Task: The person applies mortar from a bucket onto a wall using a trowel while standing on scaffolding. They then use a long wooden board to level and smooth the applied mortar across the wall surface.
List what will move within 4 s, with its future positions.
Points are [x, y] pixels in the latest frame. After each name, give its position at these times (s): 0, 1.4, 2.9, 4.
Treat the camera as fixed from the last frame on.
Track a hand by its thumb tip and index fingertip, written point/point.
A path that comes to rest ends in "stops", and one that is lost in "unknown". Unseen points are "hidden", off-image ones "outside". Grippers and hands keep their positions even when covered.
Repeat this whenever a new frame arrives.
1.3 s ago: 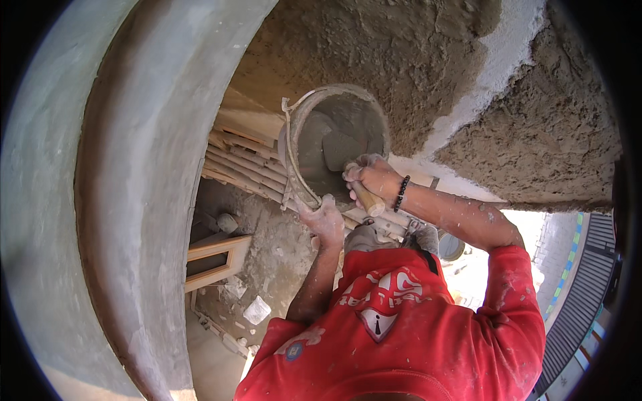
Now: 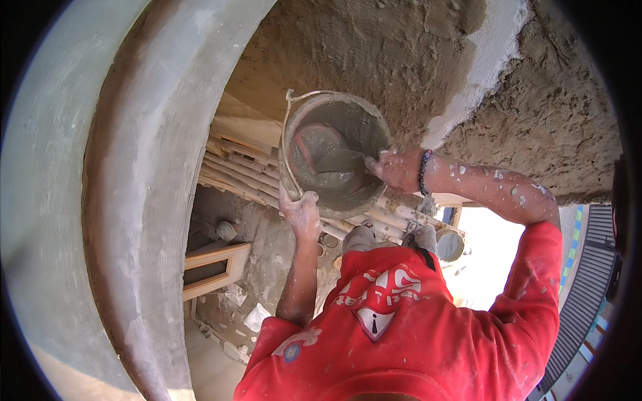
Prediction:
mortar bucket with wire handle: [336, 153] [317, 148] [299, 164] [319, 144]
wooden-handled trowel: [356, 161] [323, 163] [325, 170] [322, 130]
left hand: [311, 195]/[290, 171] [301, 191]/[276, 169] [290, 201]/[266, 191] [289, 183]/[276, 159]
right hand: [386, 171]/[378, 158] [356, 168]/[343, 154] [334, 179]/[335, 176] [363, 149]/[349, 137]

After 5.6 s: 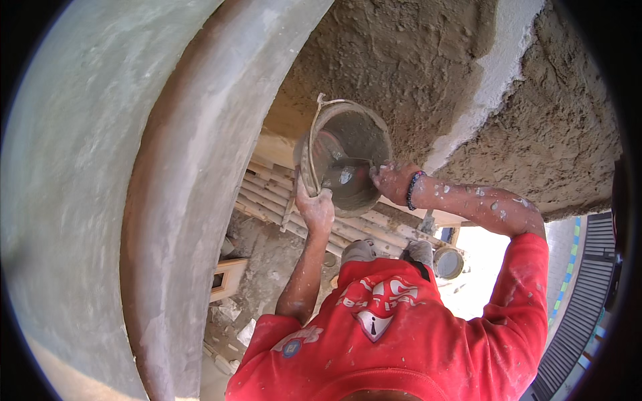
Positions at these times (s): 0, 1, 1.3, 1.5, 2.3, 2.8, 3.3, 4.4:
mortar bucket with wire handle: [345, 158] [372, 159] [381, 154] [393, 148] [400, 142] [387, 155] [391, 165] [389, 150]
wooden-handled trowel: [359, 164] [391, 174] [418, 143] [421, 140] [411, 157] [480, 143] [486, 34] [401, 157]
left hand: [323, 192]/[303, 169] [354, 196]/[329, 171] [362, 193]/[340, 162] [370, 190]/[347, 152] [368, 189]/[345, 160] [361, 201]/[337, 177] [366, 206]/[342, 183] [355, 190]/[339, 164]
right hand: [386, 184]/[376, 169] [416, 192]/[410, 180] [436, 152]/[429, 133] [439, 152]/[432, 138] [455, 182]/[446, 153] [562, 167]/[546, 117] [549, 85]/[534, 52] [446, 174]/[425, 159]

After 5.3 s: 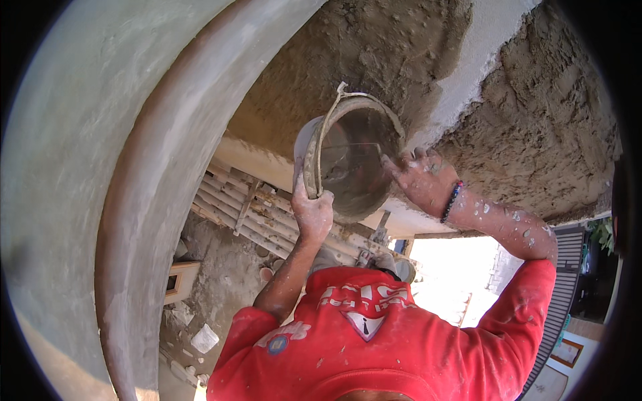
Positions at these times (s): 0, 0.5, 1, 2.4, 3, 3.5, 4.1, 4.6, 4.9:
mortar bucket with wire handle: [350, 157] [353, 158] [349, 154] [358, 154] [335, 149] [328, 174] [330, 179] [326, 201] [306, 210]
wooden-handled trowel: [366, 149] [372, 155] [362, 165] [380, 172] [374, 152] [372, 119] [384, 160] [348, 194] [383, 197]
left hand: [326, 194]/[305, 162] [335, 197]/[310, 166] [338, 195]/[312, 165] [334, 195]/[321, 159] [314, 192]/[286, 172] [310, 211]/[282, 191] [311, 217]/[284, 200] [310, 231]/[289, 220] [291, 236]/[287, 233]
right hand: [411, 176]/[392, 156] [405, 184]/[397, 160] [383, 187]/[374, 171] [397, 180]/[394, 165] [418, 182]/[414, 154] [450, 104]/[445, 84] [434, 172]/[426, 150] [386, 207]/[378, 189] [407, 221]/[407, 204]

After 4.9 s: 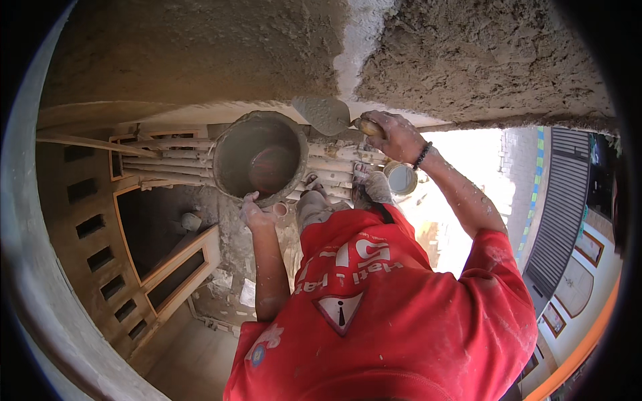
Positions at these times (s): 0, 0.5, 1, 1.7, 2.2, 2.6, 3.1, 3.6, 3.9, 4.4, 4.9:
mortar bucket with wire handle: [261, 158] [241, 169] [244, 197] [253, 207] [262, 222] [255, 235] [204, 194] [179, 151] [174, 141] [208, 126] [248, 162]
wooden-handled trowel: [336, 117] [417, 178] [405, 193] [392, 189] stops
left hand: [255, 193]/[251, 190] [234, 198]/[228, 196] [233, 219]/[225, 217] [246, 231]/[245, 230] [272, 248]/[270, 246] [267, 255]/[263, 257] [221, 212]/[216, 211] [187, 166]/[189, 167] [180, 156]/[185, 159] [97, 141]/[89, 151] [78, 136]/[70, 144]
right hand: [373, 140]/[368, 118] [425, 195]/[425, 187] [410, 199]/[413, 203] [409, 198]/[411, 193] [408, 189]/[410, 184] [385, 169]/[387, 164] [333, 156]/[337, 152] [193, 145]/[198, 142] [183, 148]/[179, 140] [212, 133]/[219, 134] [252, 188]/[255, 190]

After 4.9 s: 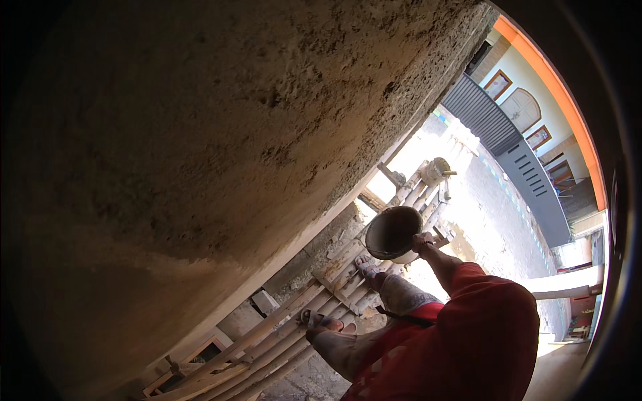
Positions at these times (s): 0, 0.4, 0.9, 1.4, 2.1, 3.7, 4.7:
mortar bucket with wire handle: [394, 234] [410, 263] [410, 227] stops
long wooden board: hidden hidden hidden hidden [242, 398] [275, 265] [296, 233]
left hand: outside [199, 317]/[177, 318] [313, 289]/[299, 285] [307, 294]/[295, 293] outside [234, 292]/[233, 291] [257, 269]/[256, 266]
right hand: [416, 246]/[417, 245] [420, 272]/[421, 275] [416, 245]/[414, 247] [399, 251]/[405, 252] [326, 294]/[322, 290] [313, 232]/[311, 233] [341, 193]/[337, 194]

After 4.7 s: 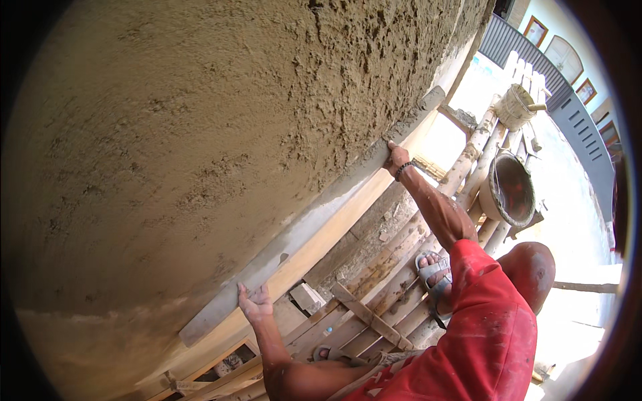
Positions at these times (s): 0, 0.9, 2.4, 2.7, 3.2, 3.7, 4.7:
long wooden board: [321, 216] [301, 219] [97, 242] [106, 360] hidden hidden hidden
left hand: [238, 285]/[241, 277] [195, 313]/[202, 301] unknown
right hand: [388, 141]/[382, 144] [394, 129]/[398, 135] outside/[325, 3] [494, 37]/[466, 38] [561, 214]/[547, 215] [551, 193]/[538, 187] [582, 202]/[552, 213]

